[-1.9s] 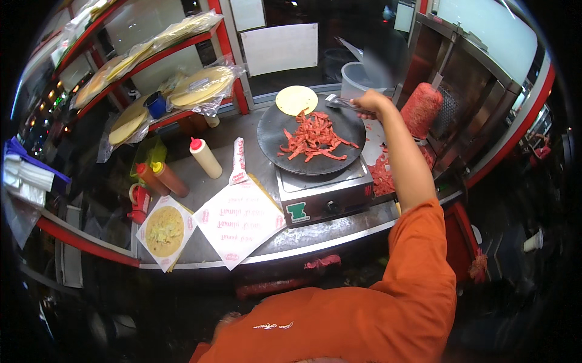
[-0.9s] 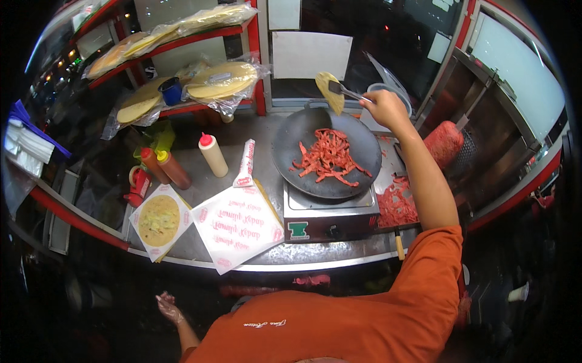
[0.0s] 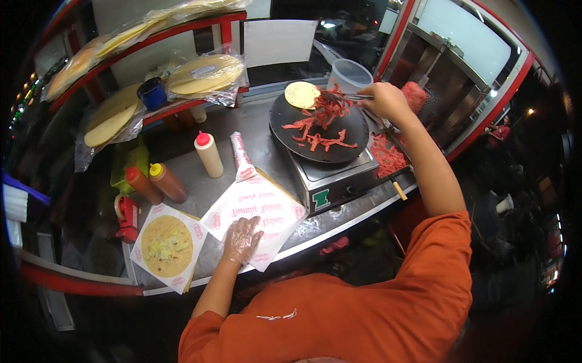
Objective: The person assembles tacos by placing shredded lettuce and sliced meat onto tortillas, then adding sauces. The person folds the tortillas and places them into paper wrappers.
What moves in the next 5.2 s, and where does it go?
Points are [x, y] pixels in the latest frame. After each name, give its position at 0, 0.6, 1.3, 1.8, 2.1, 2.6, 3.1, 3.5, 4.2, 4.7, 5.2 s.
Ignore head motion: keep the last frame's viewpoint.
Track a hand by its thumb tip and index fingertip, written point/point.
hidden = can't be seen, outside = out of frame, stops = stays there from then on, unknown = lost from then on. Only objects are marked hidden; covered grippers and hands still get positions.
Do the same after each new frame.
metal tongs: [350, 96] [394, 123] [415, 171] [363, 94] [359, 107] [351, 98] [351, 137] [381, 135] [348, 117] [339, 116] [354, 118]
bunch of long red meat strips: [325, 116] [323, 129] [323, 129] [323, 129] [323, 129] [333, 121] [332, 129] stops
long dark wooden spatula: [392, 139] [392, 139] [386, 158] [308, 169] [310, 175] [282, 165] [310, 162] [297, 156] [293, 162] [297, 162] [298, 166]
left hand: [260, 233]/[257, 219] [282, 250]/[276, 237] [400, 169]/[387, 168] [327, 219]/[298, 203] [326, 225]/[301, 208] [291, 217]/[273, 195] [304, 210]/[292, 187] [296, 221]/[277, 197] [297, 213]/[277, 190] [299, 215]/[278, 194] [298, 213]/[274, 199]
right hand: [360, 105]/[360, 97] [400, 139]/[402, 133] [405, 184]/[401, 182] [373, 106]/[366, 105] [366, 116]/[364, 118] [367, 118]/[364, 106] [362, 143]/[363, 134] [384, 145]/[384, 143] [351, 129]/[353, 125] [342, 124]/[342, 119] [353, 129]/[354, 123]

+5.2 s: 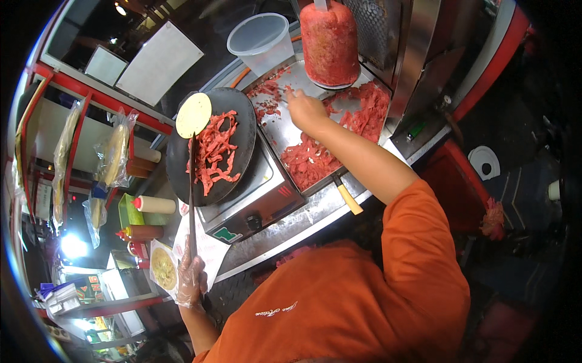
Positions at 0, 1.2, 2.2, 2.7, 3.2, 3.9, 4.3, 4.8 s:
metal tongs: [285, 91] [299, 80] [288, 94] [271, 87] [256, 97] [265, 110] [279, 99] [276, 115]
long dark wooden spatula: [192, 211] [188, 213] [183, 221] [181, 220] [184, 210] stops
small red meat scraps: [267, 93] [272, 84] [273, 85] [274, 83] [275, 82] [277, 86] stops
left hand: [196, 259]/[187, 242] [197, 263]/[190, 245] [194, 269]/[189, 254] [189, 267]/[187, 252] [189, 263]/[187, 248] [189, 258]/[187, 244] [192, 258]/[189, 242] [189, 258]/[191, 247]
right hand: [286, 107]/[290, 95] [304, 96]/[307, 88] [303, 105]/[303, 98] [284, 101]/[284, 93] [272, 104]/[271, 96] [276, 122]/[282, 115] [294, 116]/[295, 107] [290, 123]/[293, 111]

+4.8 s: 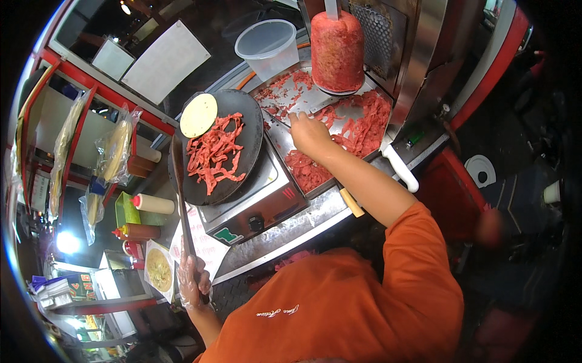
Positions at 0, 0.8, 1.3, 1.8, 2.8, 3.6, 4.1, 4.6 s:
metal tongs: [280, 119] [307, 101] [297, 92] [280, 97] [289, 98] [279, 114] [306, 107] [262, 87]
long dark wooden spatula: [183, 211] [178, 218] [178, 217] [179, 219] [175, 219] [174, 227] [179, 216] [183, 210]
small red meat scraps: [281, 93] [283, 89] [283, 88] [282, 89] [291, 83] [294, 86] stops
left hand: [188, 258]/[190, 248] [183, 260]/[189, 265] [183, 263]/[188, 261] [182, 262]/[189, 268] [180, 264]/[187, 270] [180, 271]/[185, 266] [187, 265]/[183, 249] [193, 254]/[187, 234]
right hand: [294, 127]/[297, 116] [317, 120]/[318, 107] [310, 110]/[312, 104] [289, 111]/[289, 106] [292, 120]/[294, 112] [292, 129]/[295, 127] [318, 129]/[319, 116] [279, 87]/[284, 93]

